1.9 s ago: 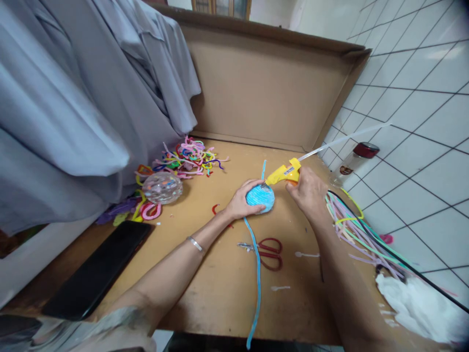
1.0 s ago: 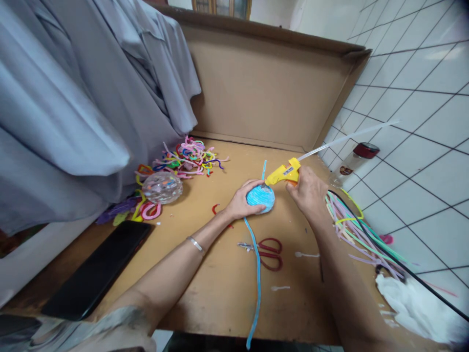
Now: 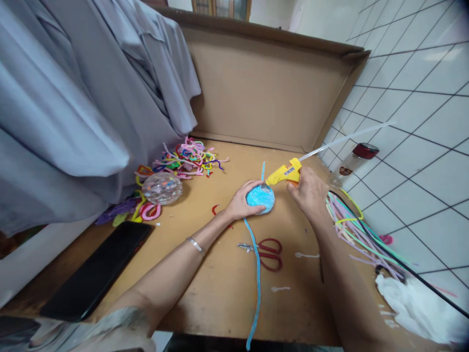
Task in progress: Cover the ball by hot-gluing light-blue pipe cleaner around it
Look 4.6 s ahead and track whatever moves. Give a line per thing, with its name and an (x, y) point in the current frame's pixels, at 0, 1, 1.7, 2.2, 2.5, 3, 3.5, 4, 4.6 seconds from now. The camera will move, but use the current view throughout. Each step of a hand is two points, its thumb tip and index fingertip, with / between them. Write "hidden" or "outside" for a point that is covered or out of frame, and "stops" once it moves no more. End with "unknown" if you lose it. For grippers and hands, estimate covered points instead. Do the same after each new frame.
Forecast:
yellow hot glue gun: (287, 173) (286, 173) (287, 174) (293, 185) (290, 193) hidden hidden hidden hidden
right hand: (292, 182)/(295, 177) (292, 183)/(295, 179) (292, 183)/(295, 179) (293, 190)/(300, 189) (289, 195)/(299, 195) (271, 182)/(270, 185) (276, 186)/(271, 190) (269, 189)/(266, 190) (272, 190)/(266, 192)

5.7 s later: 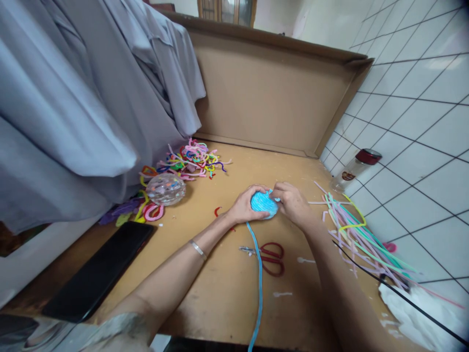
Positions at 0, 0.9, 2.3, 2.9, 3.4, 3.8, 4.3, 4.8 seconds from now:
right hand: (276, 198)/(269, 202) (275, 199)/(268, 201) (277, 201)/(273, 201) (277, 200)/(272, 203) (276, 200)/(265, 196) (276, 200)/(265, 197) (275, 201)/(264, 196) (276, 190)/(265, 187)

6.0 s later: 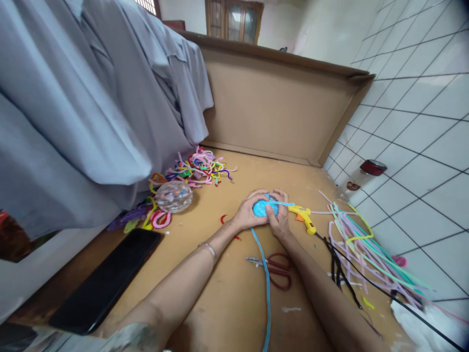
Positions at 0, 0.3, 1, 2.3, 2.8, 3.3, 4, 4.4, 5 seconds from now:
right hand: (268, 206)/(268, 195) (268, 206)/(265, 198) (268, 206)/(267, 196) (269, 207)/(269, 199) (267, 205)/(269, 193) (266, 205)/(268, 194) (270, 204)/(271, 193) (268, 204)/(272, 192) (291, 196)/(287, 193)

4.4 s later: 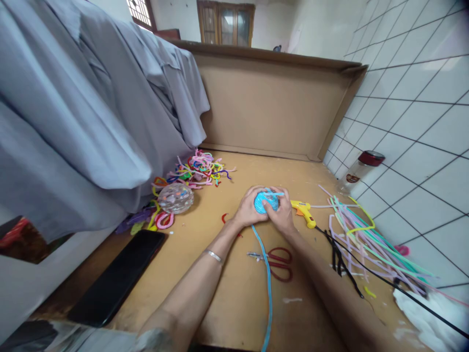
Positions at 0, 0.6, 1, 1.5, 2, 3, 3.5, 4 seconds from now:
yellow hot glue gun: (302, 209) (302, 209) (296, 205) (304, 185) (292, 183) stops
left hand: (268, 214)/(267, 192) (272, 214)/(266, 191) (268, 205)/(259, 187) (266, 204)/(257, 187) (268, 211)/(263, 190) stops
right hand: (265, 201)/(269, 189) (288, 191)/(284, 189) (292, 207)/(304, 210) (303, 192)/(314, 188) (296, 190)/(302, 186) (293, 191)/(298, 187) stops

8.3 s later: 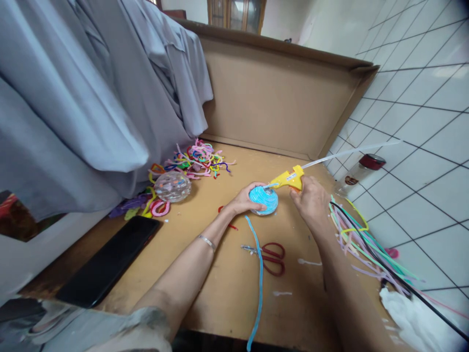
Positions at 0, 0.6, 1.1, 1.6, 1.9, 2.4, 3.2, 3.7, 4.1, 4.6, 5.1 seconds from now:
yellow hot glue gun: (289, 179) (289, 179) (290, 179) (290, 179) (290, 179) (299, 181) hidden hidden hidden hidden (303, 203)
left hand: (266, 210)/(265, 187) (266, 210)/(265, 187) (265, 209)/(265, 187) (265, 210)/(265, 186) (265, 210)/(265, 187) (264, 209)/(264, 187) (266, 210)/(267, 189) (266, 212)/(269, 190) (267, 213)/(269, 190) (267, 213)/(269, 190) (264, 190)/(269, 191)
right hand: (295, 189)/(297, 184) (294, 189)/(297, 185) (295, 189)/(297, 185) (294, 189)/(297, 185) (294, 189)/(297, 185) (297, 189)/(303, 189) (282, 192)/(282, 176) (275, 193)/(271, 195) (277, 194)/(271, 196) (275, 195)/(268, 197) (273, 197)/(266, 198)

